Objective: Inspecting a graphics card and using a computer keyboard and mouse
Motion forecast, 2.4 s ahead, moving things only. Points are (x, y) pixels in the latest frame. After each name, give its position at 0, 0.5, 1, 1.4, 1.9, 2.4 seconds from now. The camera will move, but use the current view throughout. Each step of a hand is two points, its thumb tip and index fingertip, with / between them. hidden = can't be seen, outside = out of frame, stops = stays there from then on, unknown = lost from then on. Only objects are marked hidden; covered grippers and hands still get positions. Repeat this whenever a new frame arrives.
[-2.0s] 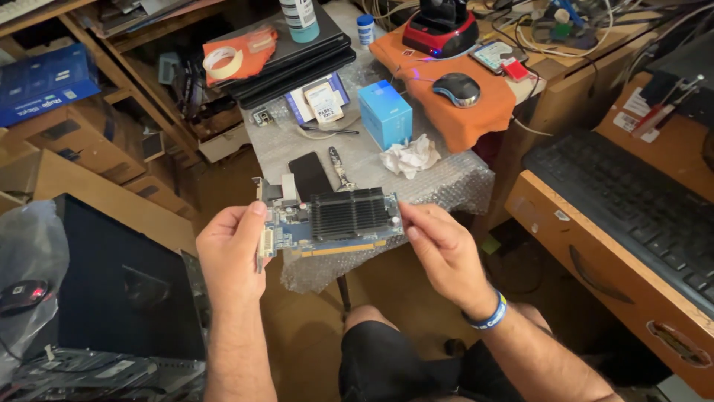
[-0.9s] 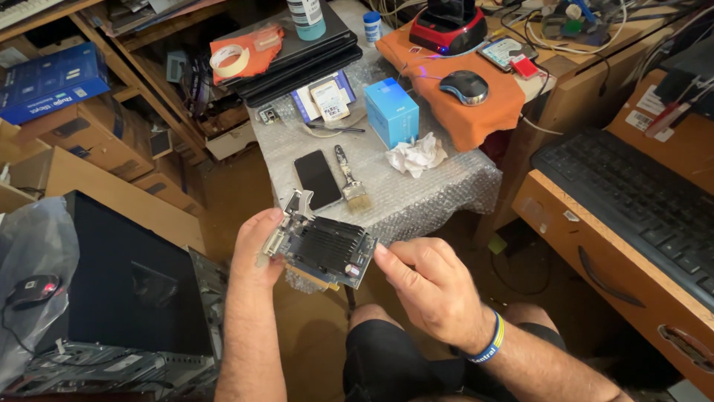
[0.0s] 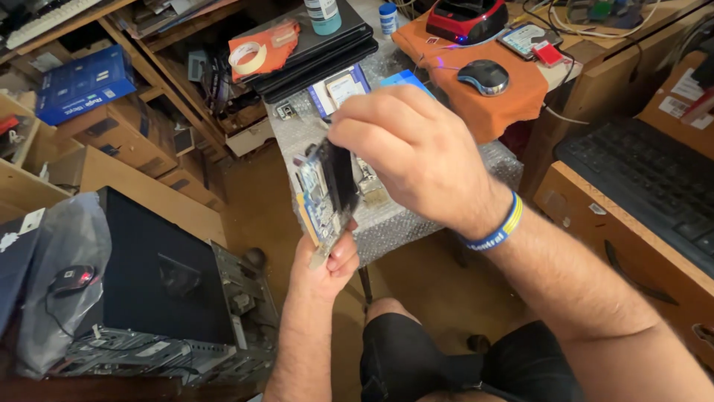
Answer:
graphics card with black heatsink: (327, 195) (317, 192) (349, 221) (399, 138) (409, 87) (408, 79)
left hand: (332, 222)/(355, 227) (336, 223)/(362, 232) (327, 224)/(334, 237) (360, 122)/(361, 124) (390, 59)/(393, 58) (384, 39)/(383, 41)
right hand: (362, 133)/(336, 130) (323, 117)/(307, 122) (388, 227)/(391, 186) (442, 160)/(444, 130) (421, 128)/(434, 93) (420, 136)/(428, 107)

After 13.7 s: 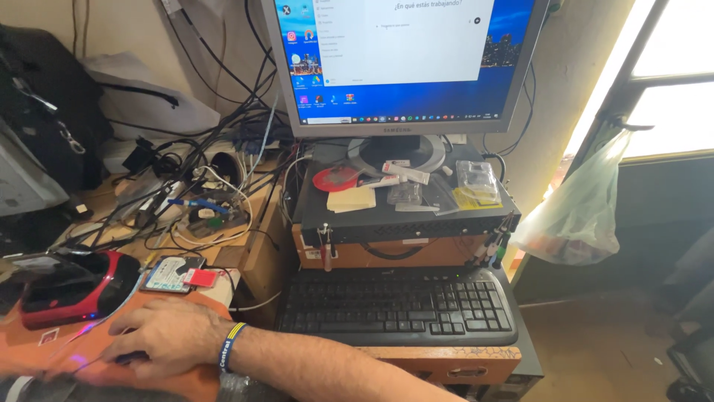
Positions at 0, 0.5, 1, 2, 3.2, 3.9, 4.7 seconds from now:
right hand: (120, 368)/(98, 359) (177, 379)/(162, 352) (389, 398)/(377, 382) (347, 326)/(356, 310) (345, 325)/(356, 307) (356, 323)/(353, 309) (344, 328)/(353, 311)

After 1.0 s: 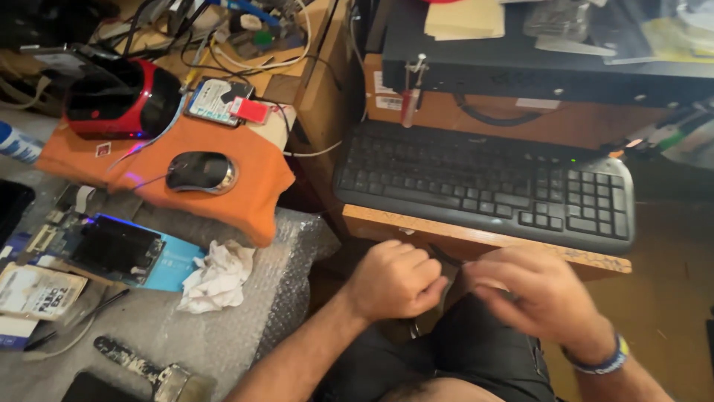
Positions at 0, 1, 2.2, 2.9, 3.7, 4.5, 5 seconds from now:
left hand: (443, 276)/(421, 282) (422, 201)/(414, 180) (419, 205)/(416, 171) (421, 205)/(413, 163) (420, 206)/(411, 160) (417, 202)/(410, 171) (415, 202)/(409, 174)
right hand: (477, 287)/(466, 269) (433, 198)/(447, 183) (432, 198)/(448, 180) (443, 197)/(442, 180) (429, 200)/(443, 183) (434, 196)/(446, 179) (513, 209)/(516, 181)

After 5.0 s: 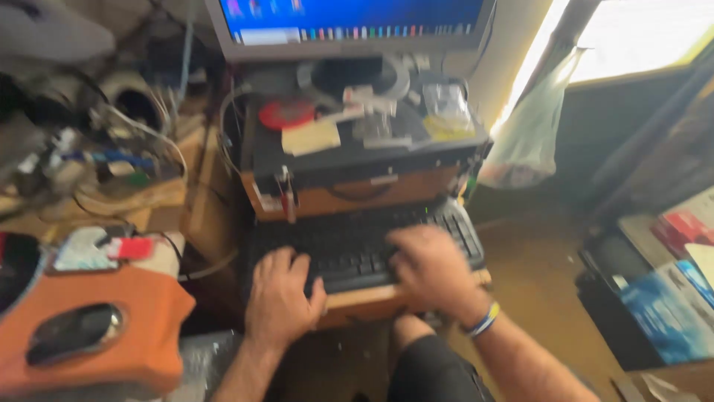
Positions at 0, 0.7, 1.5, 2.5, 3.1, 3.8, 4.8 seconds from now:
right hand: (398, 261)/(391, 239) (475, 270)/(472, 249) (326, 284)/(337, 263) (328, 284)/(336, 258) (327, 284)/(337, 259) (326, 287)/(335, 270) (327, 285)/(334, 252)

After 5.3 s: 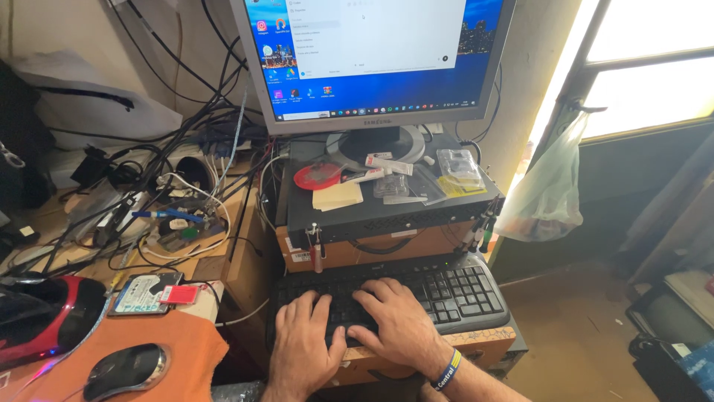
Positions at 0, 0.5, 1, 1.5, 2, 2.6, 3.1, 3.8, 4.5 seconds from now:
right hand: (348, 330)/(356, 295) (348, 329)/(355, 294) (365, 319)/(358, 296) (374, 320)/(365, 311) (355, 325)/(360, 308) (353, 327)/(359, 305) (353, 327)/(356, 298) (351, 329)/(358, 303) (349, 330)/(359, 316)

